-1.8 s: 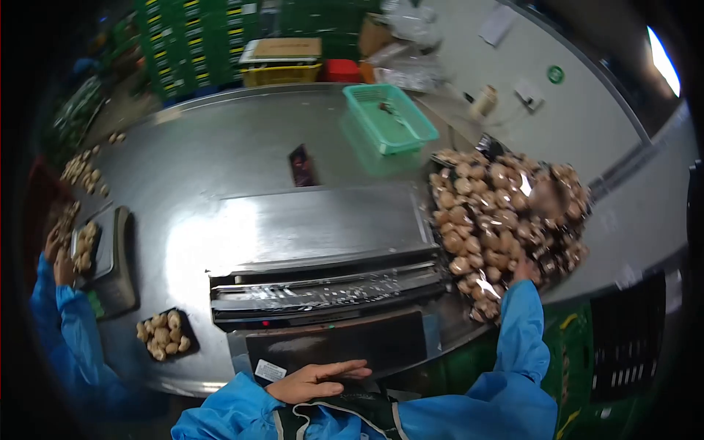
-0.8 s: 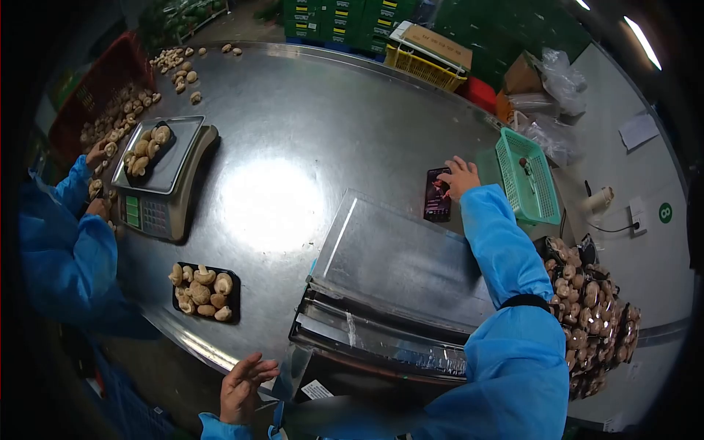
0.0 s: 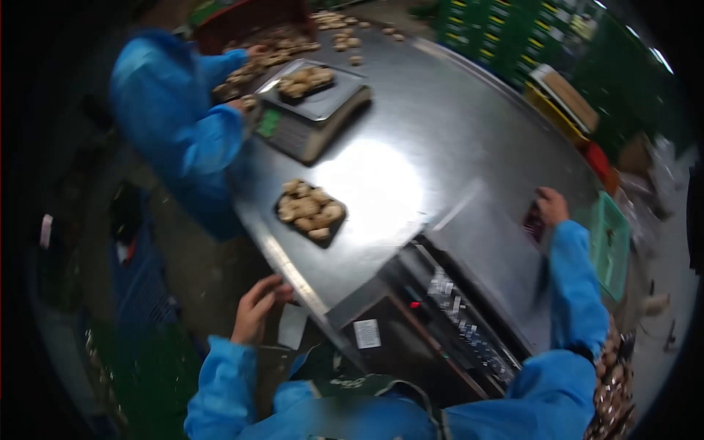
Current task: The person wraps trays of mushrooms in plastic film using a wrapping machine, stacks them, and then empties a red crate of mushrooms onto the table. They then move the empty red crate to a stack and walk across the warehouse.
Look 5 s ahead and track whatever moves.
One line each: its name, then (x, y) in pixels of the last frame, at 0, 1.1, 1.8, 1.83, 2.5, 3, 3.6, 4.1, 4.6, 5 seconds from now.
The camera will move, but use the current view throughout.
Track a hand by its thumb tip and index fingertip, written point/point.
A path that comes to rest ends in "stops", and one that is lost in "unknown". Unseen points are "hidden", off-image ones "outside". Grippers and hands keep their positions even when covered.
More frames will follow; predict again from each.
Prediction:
black tray of mushrooms: (309, 211) (394, 189) (516, 288) (516, 288) (516, 288) (516, 288) (405, 381) (417, 372) (410, 408) (412, 433)
left hand: (273, 295)/(279, 278) (349, 130)/(371, 138) (459, 258)/(478, 237) (449, 259)/(473, 248) (476, 278)/(478, 280) (501, 232)/(527, 230) (392, 343)/(396, 350) (388, 338)/(382, 345) (414, 355)/(408, 351) (446, 406)/(442, 410)
right hand: (538, 199)/(533, 189) (439, 226)/(460, 202) (549, 377)/(558, 356) (543, 380)/(550, 361) (579, 419)/(577, 416) (559, 306)/(568, 282) (453, 399)/(443, 400) (465, 400)/(456, 404) outside outside

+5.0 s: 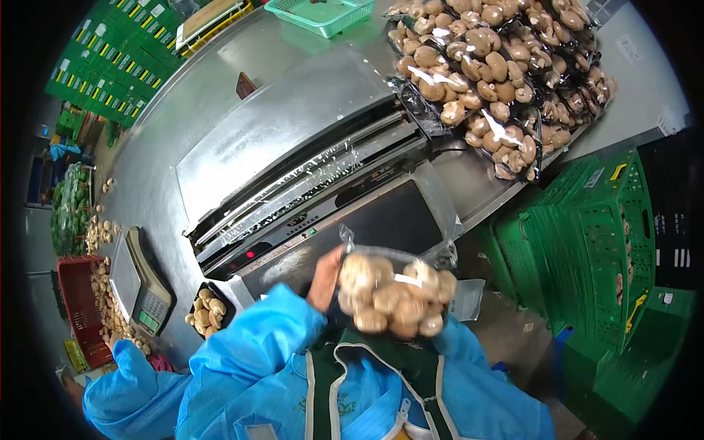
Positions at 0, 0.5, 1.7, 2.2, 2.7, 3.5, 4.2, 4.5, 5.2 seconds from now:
black tray of mushrooms: (395, 295) (369, 370) (572, 32) outside (376, 41) (374, 45) stops
black tray of mushrooms: (208, 311) (208, 311) (208, 311) (208, 311) (208, 311) (200, 314) (242, 147) (253, 148) (253, 148)
left hand: (352, 251)/(360, 256) (316, 364)/(389, 344) (277, 255)/(302, 228) (271, 246)/(287, 228) (193, 336)/(194, 325) (172, 333)/(178, 324) (174, 156)/(196, 151) (183, 223)/(177, 198) (82, 285)/(87, 277)
right hand: (422, 280)/(412, 287) (344, 394)/(287, 323) (617, 67)/(598, 48) outside (380, 17)/(380, 9) (202, 302)/(198, 289) (260, 117)/(271, 109) (347, 128)/(312, 119) (283, 30)/(282, 43)

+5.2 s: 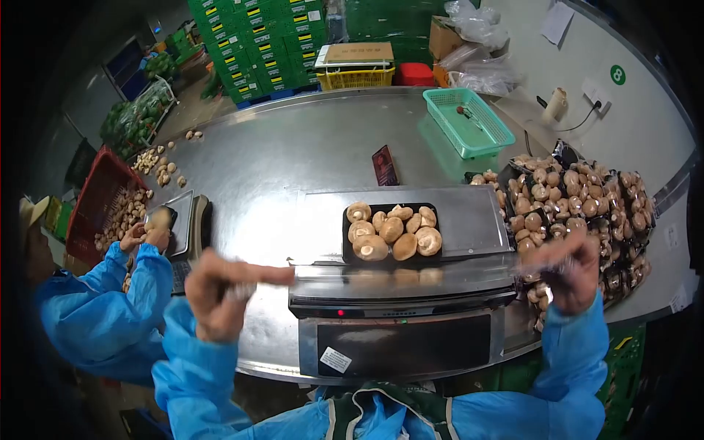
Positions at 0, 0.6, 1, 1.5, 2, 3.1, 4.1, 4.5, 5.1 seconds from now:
black tray of mushrooms: (393, 232) (393, 232) (393, 235) (401, 355) (397, 344) (428, 438) (501, 383) (526, 328) (526, 330)
black tray of mushrooms: (160, 221) (160, 221) (160, 221) (160, 221) (160, 221) (160, 221) (160, 221) (160, 221) (220, 324)
left hand: (248, 286)/(252, 278) (334, 201)/(352, 179) (346, 222)/(355, 201) (347, 344)/(358, 345) (343, 343)/(343, 351) (419, 422)/(431, 411) (472, 390)/(484, 373) (381, 376)/(390, 361) (199, 311)/(211, 312)
right hand: (559, 263)/(552, 264) (439, 201)/(423, 180) (440, 217)/(430, 202) (450, 336)/(443, 340) (471, 322)/(464, 326) (443, 425)/(451, 426) (526, 382)/(519, 375) (546, 313)/(548, 309) (256, 316)/(264, 296)

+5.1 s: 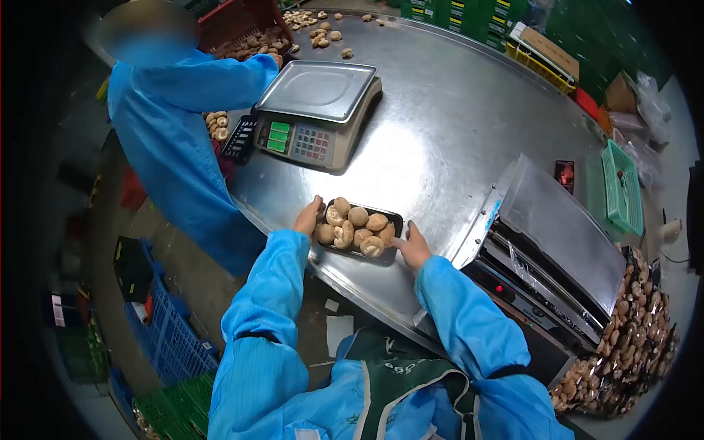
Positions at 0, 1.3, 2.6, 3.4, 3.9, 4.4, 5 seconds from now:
black tray of mushrooms: (359, 230) (588, 251) (584, 251) (529, 352) (513, 385) (507, 419) (502, 436)
left hand: (318, 196)/(324, 201) (517, 242)/(533, 240) (564, 216)/(568, 209) (492, 317)/(492, 317) (488, 336)/(477, 341) (515, 397)/(514, 392) (501, 428)/(499, 422)
right hand: (395, 239)/(409, 222) (603, 324)/(602, 312) (602, 265)/(599, 252) (552, 358)/(545, 363) (538, 404)/(530, 409) (510, 422)/(506, 419) outside/(529, 420)

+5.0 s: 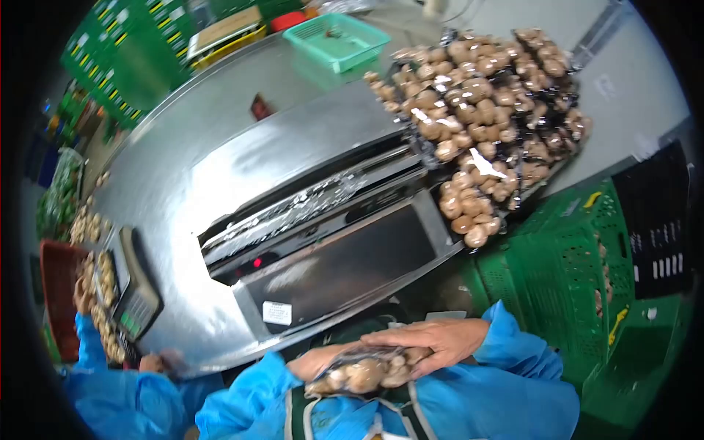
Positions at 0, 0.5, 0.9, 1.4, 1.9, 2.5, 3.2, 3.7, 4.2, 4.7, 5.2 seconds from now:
black tray of mushrooms: (366, 372) (478, 186) (442, 195) hidden hidden hidden hidden hidden hidden hidden hidden
left hand: (363, 363)/(381, 347) (335, 280)/(370, 265) (238, 294)/(247, 276) (179, 347)/(183, 342) (201, 394)/(202, 387) outside outside outside (101, 406)/(102, 403) (77, 371)/(79, 370) (61, 318)/(62, 317)
right hand: (409, 376)/(371, 336) (517, 202)/(507, 194) (464, 136)/(462, 126) (165, 309)/(165, 308) (205, 384)/(208, 385) outside (125, 409)/(121, 407) (105, 357)/(102, 351) (86, 378)/(85, 377) (85, 361)/(87, 359) (61, 303)/(63, 299)

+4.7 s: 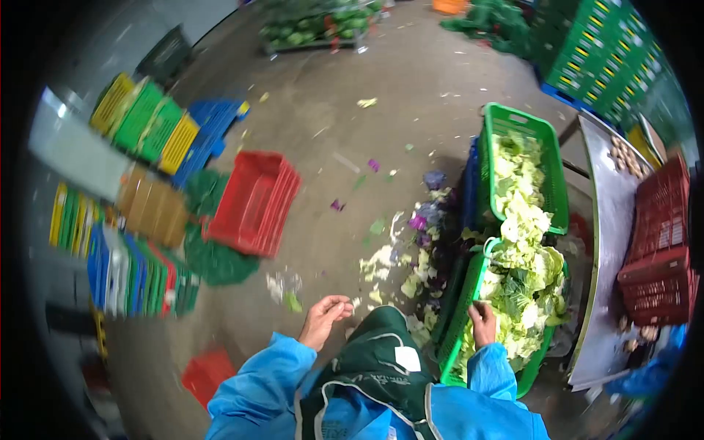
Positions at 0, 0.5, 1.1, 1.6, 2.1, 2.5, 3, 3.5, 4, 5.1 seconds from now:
bunch of loose mushrooms: (627, 158) (627, 158) (627, 158) (627, 158) (636, 161) (658, 196) (655, 210) (673, 240) (678, 237) (678, 237)
left hand: (341, 307)/(346, 303) (394, 115)/(397, 118) (501, 30)/(506, 32) (578, 67)/(589, 71) (620, 135)/(634, 146) (649, 179)/(657, 191) (658, 183)/(664, 197) (668, 234)/(672, 246) (667, 239)/(671, 250) (665, 225)/(669, 233)
right hand: (469, 309)/(474, 304) (499, 125)/(514, 132) (558, 106)/(575, 123) (605, 136)/(620, 151) (624, 151)/(631, 163) (652, 193)/(658, 201) (648, 194)/(652, 202) (671, 243)/(672, 250) (659, 205)/(661, 212) (650, 184)/(647, 185)

